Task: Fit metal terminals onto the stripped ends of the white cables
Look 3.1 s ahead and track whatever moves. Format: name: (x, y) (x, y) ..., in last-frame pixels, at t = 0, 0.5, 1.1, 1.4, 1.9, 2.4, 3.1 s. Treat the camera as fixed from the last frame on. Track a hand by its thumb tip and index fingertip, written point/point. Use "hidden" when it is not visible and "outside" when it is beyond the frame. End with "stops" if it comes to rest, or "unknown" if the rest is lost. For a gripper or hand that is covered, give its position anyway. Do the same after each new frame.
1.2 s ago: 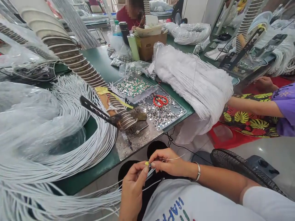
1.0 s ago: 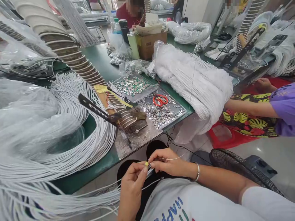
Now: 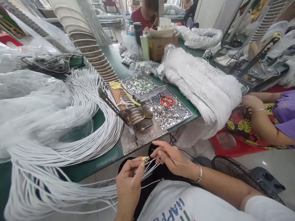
thin solder wire: (176, 161) (164, 161) (162, 159) (162, 160) (163, 164) (161, 160) (161, 158)
left hand: (142, 162)/(142, 166) (138, 152)/(137, 156) (135, 149)/(134, 153) (136, 151)/(135, 154) (137, 153)/(135, 159) (136, 150)/(133, 157) (135, 149)/(133, 154)
right hand: (160, 154)/(152, 149) (148, 153)/(148, 155) (145, 150)/(145, 153) (146, 151)/(147, 153) (147, 155)/(147, 157) (145, 151)/(145, 153) (143, 149)/(143, 151)

